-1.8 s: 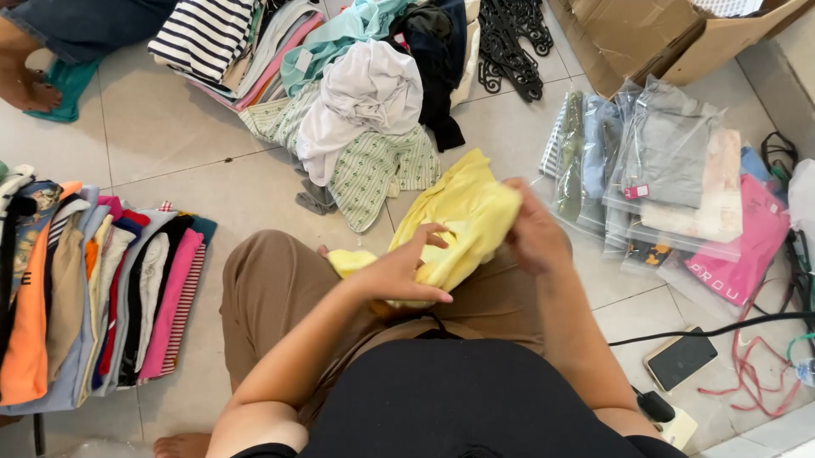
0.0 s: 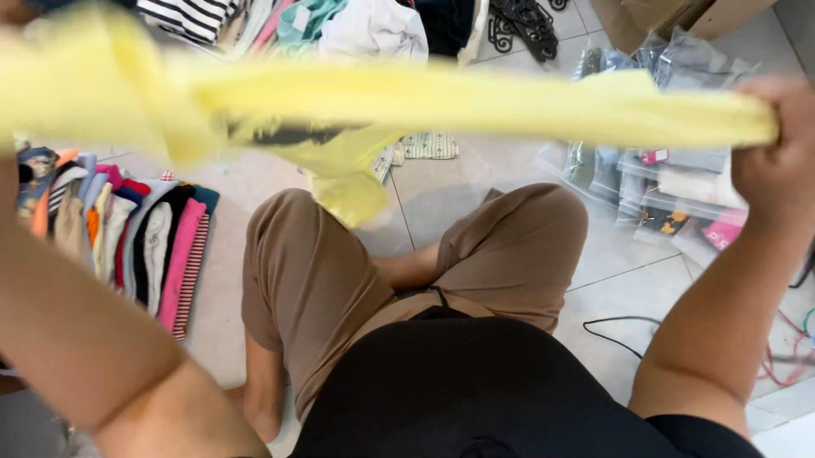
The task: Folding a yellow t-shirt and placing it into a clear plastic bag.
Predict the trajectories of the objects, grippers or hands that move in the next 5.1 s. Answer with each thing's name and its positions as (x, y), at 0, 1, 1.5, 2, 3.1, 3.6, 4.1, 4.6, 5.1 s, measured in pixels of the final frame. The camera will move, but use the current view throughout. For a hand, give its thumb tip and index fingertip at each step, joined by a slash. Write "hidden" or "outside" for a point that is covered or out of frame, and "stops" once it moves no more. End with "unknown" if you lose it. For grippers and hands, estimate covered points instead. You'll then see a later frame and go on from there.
yellow printed t-shirt: (369, 108) (421, 257) (401, 220) (421, 219) (431, 239) (457, 136) (418, 210) (435, 276) (424, 282)
right hand: (731, 116)/(735, 105) (570, 299)/(584, 268) (654, 239)/(654, 215) (746, 246)/(758, 249) (618, 248)/(614, 227) (713, 104)/(719, 90) (706, 241)/(713, 206) (684, 329)/(675, 292) (649, 320)/(647, 298)

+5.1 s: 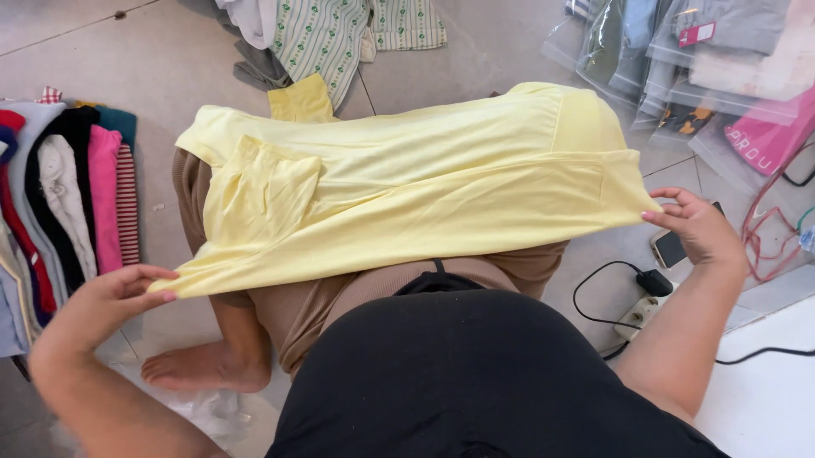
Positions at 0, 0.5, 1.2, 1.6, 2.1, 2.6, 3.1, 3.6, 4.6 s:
yellow printed t-shirt: (407, 188) (402, 172) (399, 164) (398, 160) (405, 193) (401, 190) (400, 183) (402, 167) (404, 174)
left hand: (165, 304)/(173, 282) (233, 57)/(206, 71) (218, 49)/(220, 49) (147, 134)/(133, 126) (242, 215)/(219, 197) (225, 252)/(213, 243) (239, 213)/(222, 197) (249, 199)/(256, 180) (192, 109)/(186, 82)
right hand: (651, 216)/(652, 191) (591, 31)/(575, 43) (549, 80)/(547, 70) (651, 100)/(663, 101) (626, 167)/(630, 158) (638, 177)/(638, 167) (638, 127)/(645, 118) (316, 197)/(307, 133) (587, 94)/(626, 70)

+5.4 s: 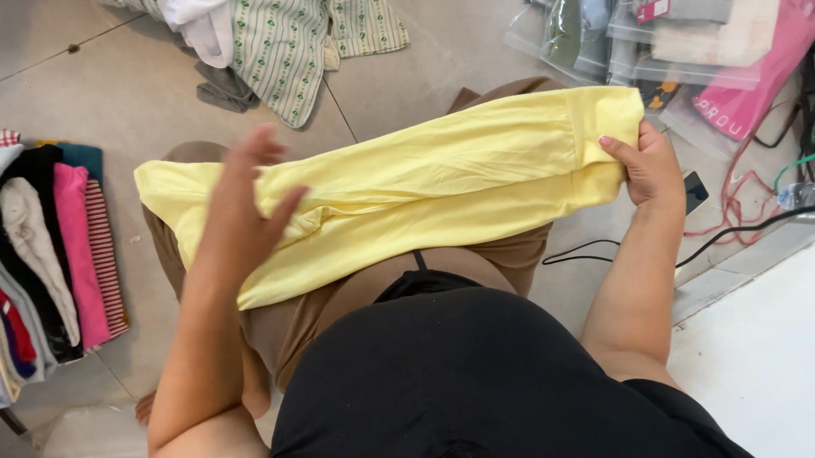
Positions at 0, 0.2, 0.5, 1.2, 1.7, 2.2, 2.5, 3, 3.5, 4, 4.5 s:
yellow printed t-shirt: (395, 193) (384, 190) (357, 203) (323, 195) (200, 216) (199, 207) (219, 199) (230, 144) (354, 21) (380, 28) (377, 27)
left hand: (303, 192)/(268, 130) (448, 216)/(448, 157) (484, 209)/(475, 176) (485, 154)/(485, 127) (168, 218)/(177, 204) (158, 241)/(159, 260) (162, 249)/(172, 247) (53, 167)/(69, 132) (227, 25)/(289, 13) (357, 62)/(328, 63) (357, 71)/(339, 83)
right hand: (607, 143)/(613, 121) (587, 150)/(608, 114) (512, 176)/(534, 120) (479, 154)/(500, 121) (221, 251)/(192, 206) (243, 304)/(184, 234) (248, 315)/(176, 236) (231, 145)/(231, 137) outside/(400, 1) (400, 19)/(425, 18) (410, 37)/(426, 31)

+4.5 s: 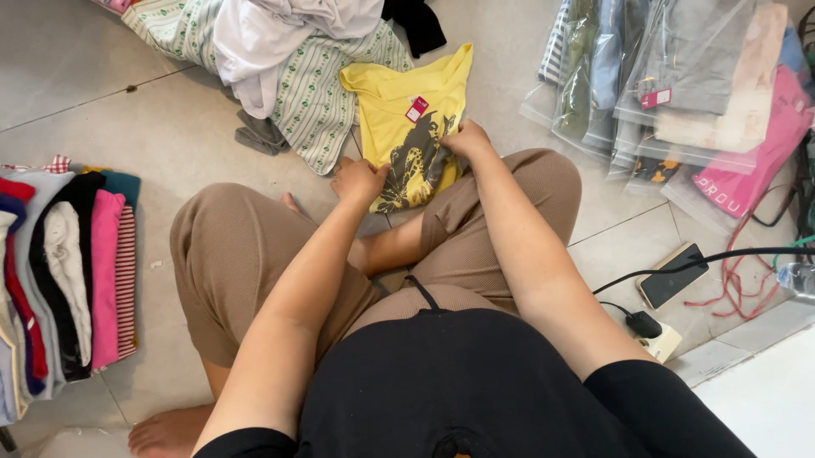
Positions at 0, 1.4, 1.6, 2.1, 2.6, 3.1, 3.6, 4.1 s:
yellow printed t-shirt: (410, 134) (404, 152) (406, 153) (409, 148) (411, 152) (407, 157) stops
left hand: (389, 168)/(372, 175) (370, 188)/(358, 196) (370, 197)/(357, 203) (370, 183)/(361, 190) (374, 180)/(367, 184) (374, 181)/(366, 177) (371, 177)/(365, 177) (368, 177)/(363, 188)
right hand: (438, 143)/(451, 138) (440, 178)/(454, 157) (446, 159)/(457, 123) (395, 184)/(391, 151) (389, 188)/(375, 153) (397, 198)/(374, 163) (396, 207)/(376, 172) (403, 197)/(388, 165)

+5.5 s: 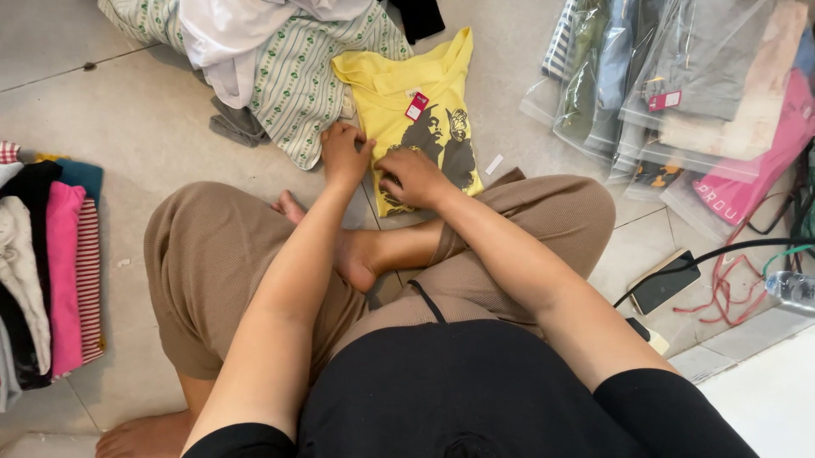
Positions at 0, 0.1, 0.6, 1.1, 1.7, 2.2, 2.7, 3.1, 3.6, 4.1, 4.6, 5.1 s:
bundle of clear plastic bags: outside outside outside outside outside outside (134, 333) (218, 147) (219, 148) (207, 138) (196, 142) (209, 134)
single clear plastic bag: hidden hidden hidden hidden hidden hidden hidden hidden hidden (266, 153) (355, 172) (458, 172)
left hand: (374, 143)/(364, 144) (370, 143)/(360, 145) (402, 164)/(390, 126) (267, 228)/(240, 188) outside outside unknown
right hand: (380, 182)/(380, 166) (390, 160)/(399, 126) (395, 175)/(416, 119) (392, 188)/(411, 119) (398, 175)/(413, 115) (402, 175)/(414, 121) (407, 176)/(418, 130) (410, 178)/(419, 138) (294, 187)/(294, 178) (317, 177)/(323, 181) (474, 113)/(467, 125) (550, 127)/(545, 143)

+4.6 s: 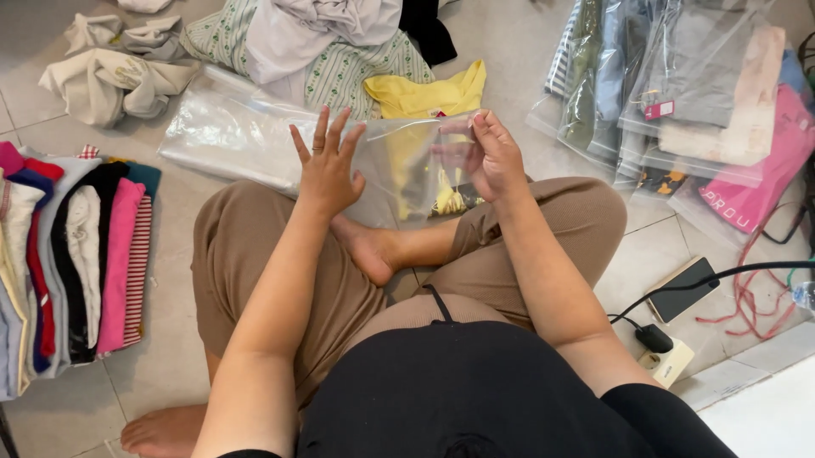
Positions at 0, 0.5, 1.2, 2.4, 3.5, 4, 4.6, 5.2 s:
bundle of clear plastic bags: (242, 134) (250, 138) (221, 120) (203, 126) stops
single clear plastic bag: (376, 168) (470, 175) (469, 182) (389, 158) (400, 166) (402, 167) (410, 153) (379, 141)
left hand: (353, 175)/(363, 126) (348, 162)/(350, 152) (322, 157)/(313, 144) (308, 134)/(356, 139) (331, 150)/(346, 139) (361, 184)/(370, 176) (431, 191)/(412, 189) (249, 139)/(270, 102)
right hand: (483, 116)/(477, 128) (555, 133)/(550, 148) (522, 161)/(521, 171) (444, 162)/(443, 143) (463, 148)/(436, 146) (460, 151)/(457, 138) (441, 165)/(431, 160) (441, 162)/(442, 163)

